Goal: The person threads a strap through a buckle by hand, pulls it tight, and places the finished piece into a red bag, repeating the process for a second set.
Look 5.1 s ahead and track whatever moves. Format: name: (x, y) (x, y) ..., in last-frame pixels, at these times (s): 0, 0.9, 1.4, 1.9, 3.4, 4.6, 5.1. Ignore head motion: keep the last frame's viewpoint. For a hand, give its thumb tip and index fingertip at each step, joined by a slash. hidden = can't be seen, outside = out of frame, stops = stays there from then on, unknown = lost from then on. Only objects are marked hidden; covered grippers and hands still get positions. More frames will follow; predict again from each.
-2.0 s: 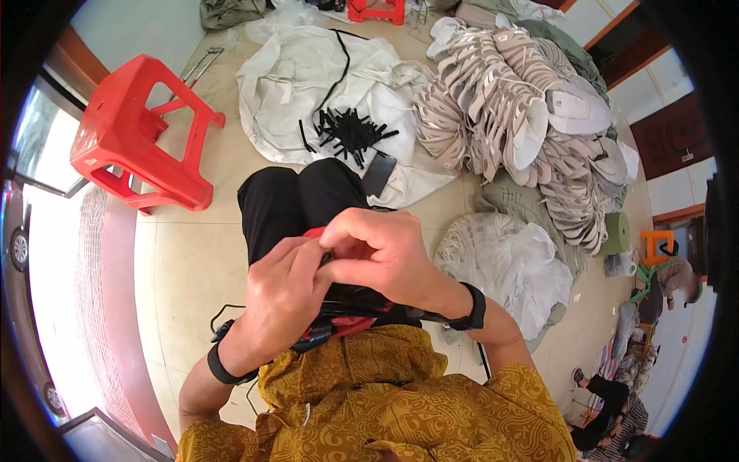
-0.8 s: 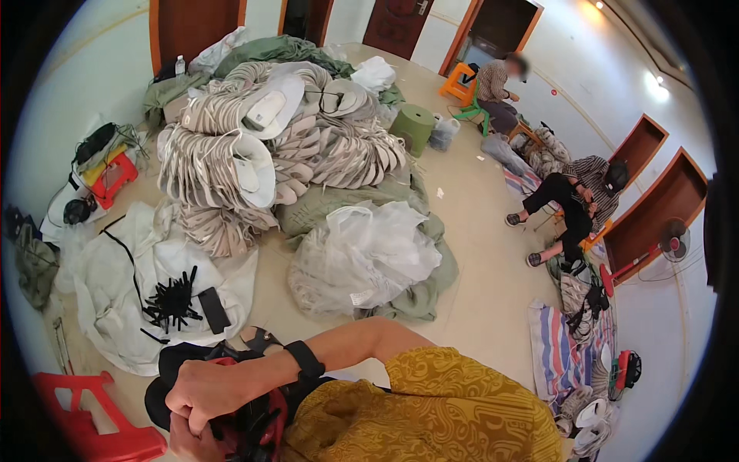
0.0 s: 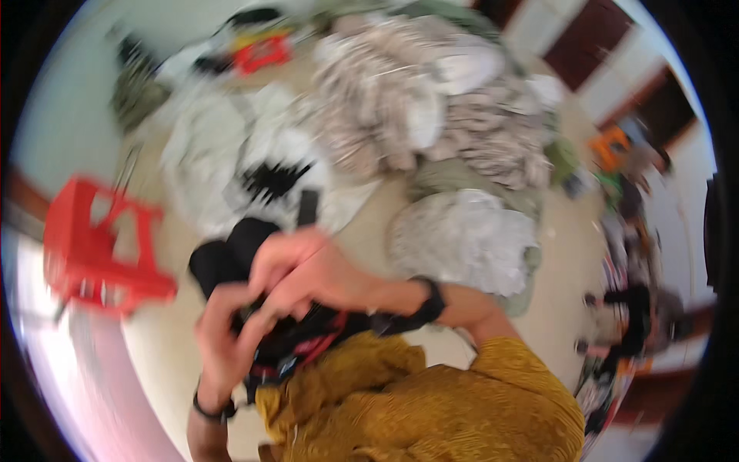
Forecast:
black strap: hidden (248, 315) (251, 312) (261, 318) (244, 304) (242, 300) (237, 304)
small metal buckle: hidden (257, 312) (254, 310) (259, 327) (236, 306) (244, 293) (242, 293)
left hand: (267, 312)/(252, 293) (268, 313)/(250, 296) (255, 320)/(241, 301) (260, 332)/(248, 315) (237, 323)/(228, 295) (247, 314)/(233, 296) (244, 307)/(226, 287)
right hand: (272, 304)/(264, 289) (266, 307)/(272, 309) (263, 306)/(273, 308) (265, 322)/(274, 319) (253, 314)/(267, 297) (247, 288)/(256, 293) (244, 286)/(255, 292)

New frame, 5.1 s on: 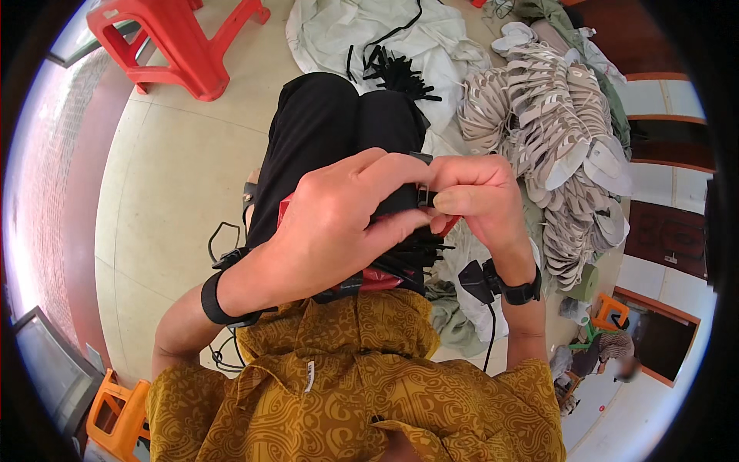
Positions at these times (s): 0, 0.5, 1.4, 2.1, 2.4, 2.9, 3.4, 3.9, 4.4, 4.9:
black strap: (402, 200) (380, 177) (413, 183) (406, 189) (400, 193) (414, 183) (457, 223) (488, 205) (539, 197) (571, 247)
small metal buckle: (425, 198) (411, 184) (395, 174) (328, 139) (323, 140) (353, 156) (427, 173) (471, 173) (539, 182) (574, 235)
left hand: (405, 210)/(421, 175) (399, 203)/(403, 169) (394, 195)/(395, 163) (291, 134)/(342, 135) (291, 130)/(333, 130) (354, 175)/(353, 134) (419, 185)/(429, 154) (461, 194)/(465, 162) (399, 185)/(404, 172) (350, 232)/(348, 229)
right hand: (440, 196)/(437, 209) (422, 203)/(417, 174) (438, 189)/(440, 171) (443, 210)/(444, 189) (439, 215)/(439, 191) (441, 205)/(432, 184) (447, 195)/(441, 181) (485, 183)/(482, 179) (546, 192)/(542, 187) (576, 244)/(573, 241)

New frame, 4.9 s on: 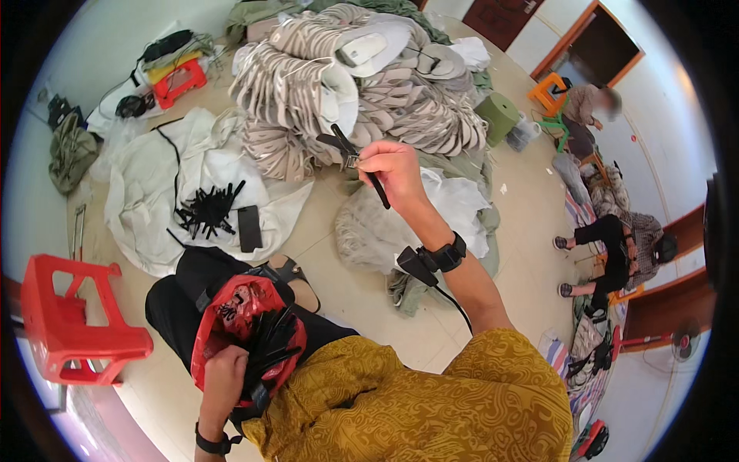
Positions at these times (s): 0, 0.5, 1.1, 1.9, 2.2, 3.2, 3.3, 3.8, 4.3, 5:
black strap: (365, 169) (434, 186) (472, 231) (519, 235) (457, 246) (394, 258) (380, 255) (273, 296) (254, 291) (222, 313)
small metal buckle: hidden hidden hidden hidden hidden hidden hidden (238, 339) (219, 347) (205, 335)
left hand: (244, 359)/(244, 357) (236, 351)/(232, 346) (238, 316)/(238, 310) (239, 316)/(241, 310) (239, 318)/(242, 312) (276, 303)/(282, 296) (261, 324)/(267, 317) (233, 340)/(238, 335) (212, 348)/(215, 337) (200, 338)/(197, 327)
right hand: (363, 162)/(361, 162) (435, 171)/(433, 175) (475, 218)/(472, 221) (524, 221)/(522, 225) (454, 231)/(451, 231) (386, 254)/(382, 248) (373, 254)/(367, 245) (294, 304)/(274, 294) (264, 304)/(258, 297) (227, 326)/(212, 313)

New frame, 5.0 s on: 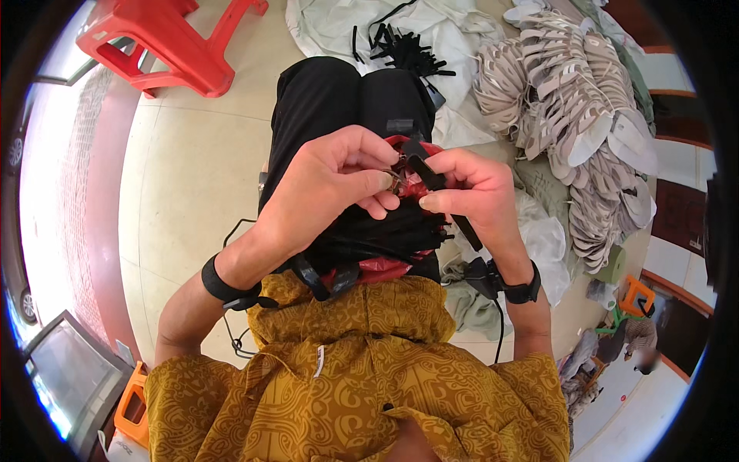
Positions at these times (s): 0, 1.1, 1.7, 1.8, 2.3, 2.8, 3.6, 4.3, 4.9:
black strap: (435, 185) (434, 170) (426, 168) (426, 165) (425, 172) (418, 180) (412, 184) stops
small metal buckle: (395, 181) (412, 172) (406, 165) (404, 163) (393, 164) (405, 163) (396, 172) (388, 177) (401, 181)
left hand: (387, 176)/(393, 162) (399, 158)/(404, 156) (394, 154)/(405, 153) (397, 154)/(408, 147) (383, 157)/(391, 142) (387, 166)/(399, 152) (380, 174)/(394, 159) (375, 165)/(393, 155) (391, 174)/(408, 162)
right hand: (425, 200)/(419, 167) (421, 174)/(420, 168) (413, 178)/(413, 169) (411, 175)/(410, 166) (431, 177)/(429, 176) (420, 184)/(418, 172) (419, 190)/(412, 177) (415, 192)/(409, 176) (412, 199)/(399, 166)

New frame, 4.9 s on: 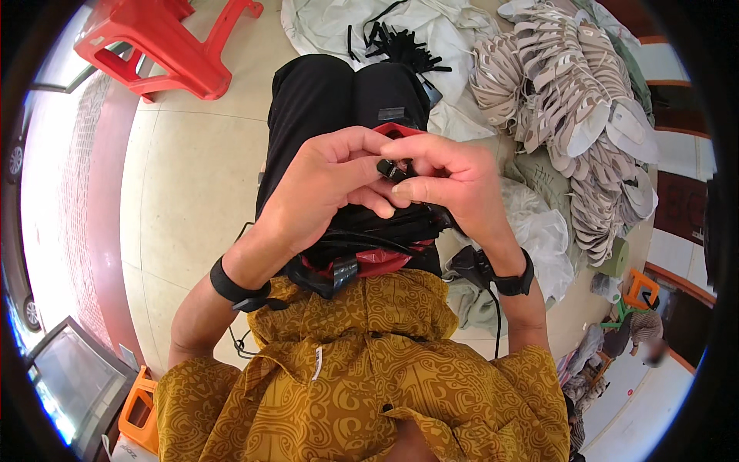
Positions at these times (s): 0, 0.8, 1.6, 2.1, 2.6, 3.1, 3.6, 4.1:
black strap: (404, 172) (400, 174) (384, 165) (365, 131) (397, 165) (390, 185) (418, 231) (418, 303)
small metal buckle: (394, 170) (411, 177) hidden hidden (403, 150) (401, 191) (399, 237) (390, 312)
left hand: (383, 162)/(401, 151) (394, 185)/(410, 162) (389, 182)/(393, 158) (394, 171)/(394, 155) (386, 167)/(387, 151) (380, 200)/(388, 172) (392, 236)/(408, 215) (399, 306)/(394, 295)
right hand: (406, 187)/(392, 155) (420, 184)/(411, 133) (406, 186)/(400, 151) (402, 160)/(411, 147) (418, 170)/(414, 164) (412, 179)/(414, 178) (425, 241)/(434, 248) (427, 324)/(444, 315)

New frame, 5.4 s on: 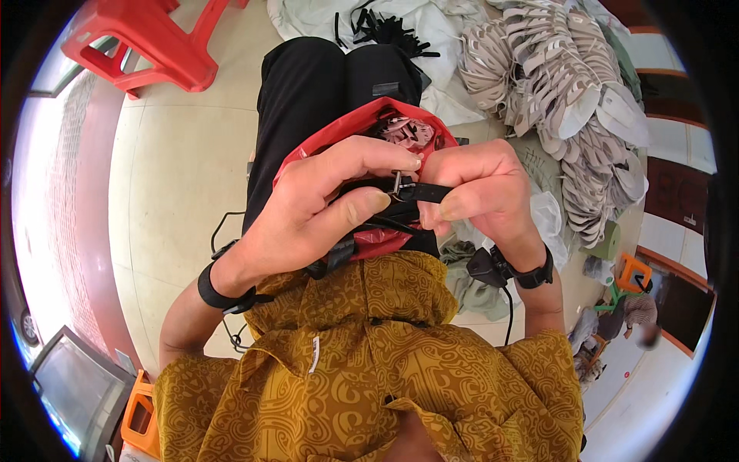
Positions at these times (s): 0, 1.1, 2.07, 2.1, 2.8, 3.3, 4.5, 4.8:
black strap: (420, 192) (418, 188) (417, 179) (418, 179) (411, 178) (403, 185) (406, 172) (406, 171)
left hand: (381, 198)/(403, 164) (387, 199)/(397, 180) (385, 193)/(393, 171) (387, 194)/(394, 173) (382, 191)/(388, 171) (378, 198)/(388, 177) (374, 190)/(377, 173) (377, 194)/(379, 173)
right hand: (443, 204)/(440, 215) (433, 190)/(438, 198) (429, 179)/(427, 187) (430, 179)/(426, 186) (418, 181)/(427, 188) (418, 188)/(420, 190) (412, 180)/(404, 165) (412, 175)/(406, 164)

